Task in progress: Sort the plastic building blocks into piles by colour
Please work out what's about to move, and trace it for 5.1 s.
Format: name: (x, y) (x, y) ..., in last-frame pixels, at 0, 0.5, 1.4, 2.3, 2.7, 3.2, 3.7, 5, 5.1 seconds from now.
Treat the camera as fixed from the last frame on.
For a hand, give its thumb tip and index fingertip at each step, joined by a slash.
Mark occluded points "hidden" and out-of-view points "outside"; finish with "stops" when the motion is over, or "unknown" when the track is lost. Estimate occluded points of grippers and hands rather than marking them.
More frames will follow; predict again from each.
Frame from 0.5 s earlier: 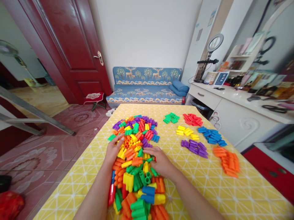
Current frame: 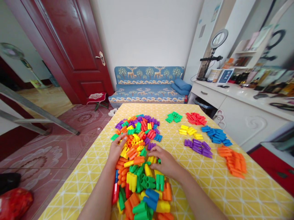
yellow block: (152, 159) (160, 151) (174, 131) (178, 130) stops
purple block: (151, 146) (151, 146) (151, 146) (151, 146) (152, 146) (186, 153) (193, 154) (192, 151) (192, 151)
single green peg block: (159, 160) (159, 160) (159, 160) (159, 160) (159, 160) (159, 160) (159, 160) (158, 158) (156, 154)
right hand: (151, 168)/(147, 157) (153, 155)/(157, 151) (174, 134)/(172, 128) (161, 142)/(157, 139) (151, 147)/(149, 142) (185, 148)/(183, 152) (192, 158)/(190, 150) (160, 162)/(155, 153) (158, 158)/(154, 153)

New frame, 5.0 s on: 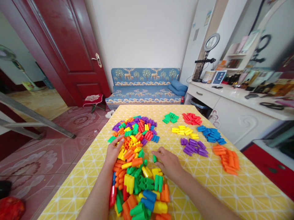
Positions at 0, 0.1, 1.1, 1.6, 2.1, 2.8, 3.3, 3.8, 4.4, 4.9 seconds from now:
single green peg block: (155, 158) (153, 155) (171, 120) (172, 121) hidden hidden hidden hidden hidden hidden
wide red block: (148, 136) (148, 136) (148, 136) (148, 136) (153, 142) (184, 170) (217, 155) (217, 159) (211, 168) (196, 175)
right hand: (157, 163)/(152, 154) (155, 159)/(151, 154) (173, 115)/(173, 115) (156, 131)/(155, 125) (155, 145)/(151, 139) (186, 177)/(181, 171) (218, 156)/(216, 148) (215, 158)/(212, 153) (210, 167)/(206, 162) (201, 181)/(199, 177)

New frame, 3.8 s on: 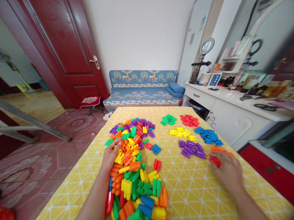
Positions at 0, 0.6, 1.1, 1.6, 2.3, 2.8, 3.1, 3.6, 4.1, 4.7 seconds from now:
wide red block: (215, 161) (210, 171) (194, 178) (188, 122) (187, 121) (190, 123) hidden hidden hidden hidden
blue block: (156, 149) (156, 149) (156, 149) (156, 149) (156, 149) (156, 149) (155, 147) (155, 144) (154, 143) hidden
left hand: (122, 142)/(122, 139) (122, 142)/(122, 139) (121, 142)/(122, 139) (122, 142)/(122, 139) (122, 142)/(122, 139) (122, 142)/(122, 138) (130, 144)/(129, 137) (146, 142)/(147, 133) (147, 158)/(147, 143) (142, 138)/(142, 127)
right hand: (213, 160)/(210, 155) (208, 169)/(204, 164) (200, 185)/(197, 180) (187, 124)/(192, 122) (188, 123)/(187, 120) (151, 209)/(146, 184) (144, 178)/(152, 149) (149, 163)/(155, 145) (152, 158)/(156, 143) (155, 157)/(156, 145)

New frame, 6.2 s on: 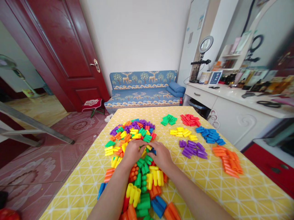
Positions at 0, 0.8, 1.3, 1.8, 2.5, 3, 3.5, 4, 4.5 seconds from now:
small yellow block: (149, 147) (176, 134) hidden hidden (177, 136) stops
blue block: (153, 152) (153, 152) (153, 152) (153, 152) (153, 152) (154, 150) (157, 144) (211, 127) (215, 133)
left hand: (146, 147)/(150, 145) (147, 148)/(149, 144) (147, 149)/(149, 145) (147, 149)/(149, 145) (147, 149)/(149, 145) (149, 151)/(150, 146) (149, 153)/(150, 148) stops
right hand: (150, 153)/(147, 145) (178, 137)/(175, 132) (170, 141)/(170, 139) (177, 139)/(177, 140) (187, 140)/(187, 143) (153, 153)/(153, 149) (153, 145)/(153, 145) (206, 126)/(208, 125) (213, 132)/(213, 130)

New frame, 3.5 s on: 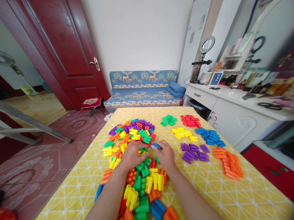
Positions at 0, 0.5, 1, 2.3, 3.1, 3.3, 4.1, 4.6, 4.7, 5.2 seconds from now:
blue block: (157, 145) (211, 128) (215, 134) (210, 134) hidden hidden hidden hidden hidden hidden
small green block: hidden hidden hidden (146, 143) (166, 123) (165, 122) (165, 122) hidden hidden hidden
left hand: (148, 154)/(149, 148) (148, 154)/(149, 148) (148, 154)/(149, 148) (147, 155)/(147, 141) (147, 154)/(147, 144) (147, 155)/(147, 144) (148, 155)/(149, 145) (148, 154)/(148, 146) (148, 154)/(148, 145) (143, 145)/(146, 144)
right hand: (153, 145)/(152, 145) (207, 127)/(208, 126) (213, 134)/(213, 132) (147, 144)/(146, 141) (167, 125)/(166, 122) (162, 128)/(161, 127) (156, 133)/(158, 127) (152, 144)/(149, 135) (151, 145)/(148, 141) (151, 145)/(149, 144)

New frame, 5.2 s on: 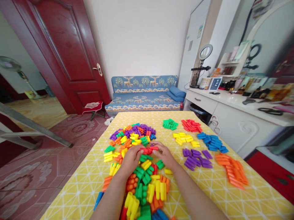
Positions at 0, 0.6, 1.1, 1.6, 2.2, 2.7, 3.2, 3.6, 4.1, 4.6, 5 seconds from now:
small red block: (153, 149) (149, 151) (151, 154) (153, 154) (177, 125) (195, 125) (191, 125) hidden hidden hidden hidden
small red block: (147, 151) (149, 156) hidden hidden (154, 158) (154, 158) (154, 158) (153, 159) (153, 157) (162, 147) (189, 124)
left hand: (144, 150)/(147, 150) (148, 154)/(149, 155) (146, 158)/(150, 155) stops
right hand: (152, 151)/(150, 149) (152, 154)/(147, 147) (152, 160)/(146, 149) (152, 154)/(149, 151) (178, 124)/(180, 122) (195, 126)/(195, 126) (188, 122)/(188, 121) (154, 163)/(148, 155) (154, 158)/(152, 153) (163, 147)/(162, 144) (186, 124)/(186, 123)

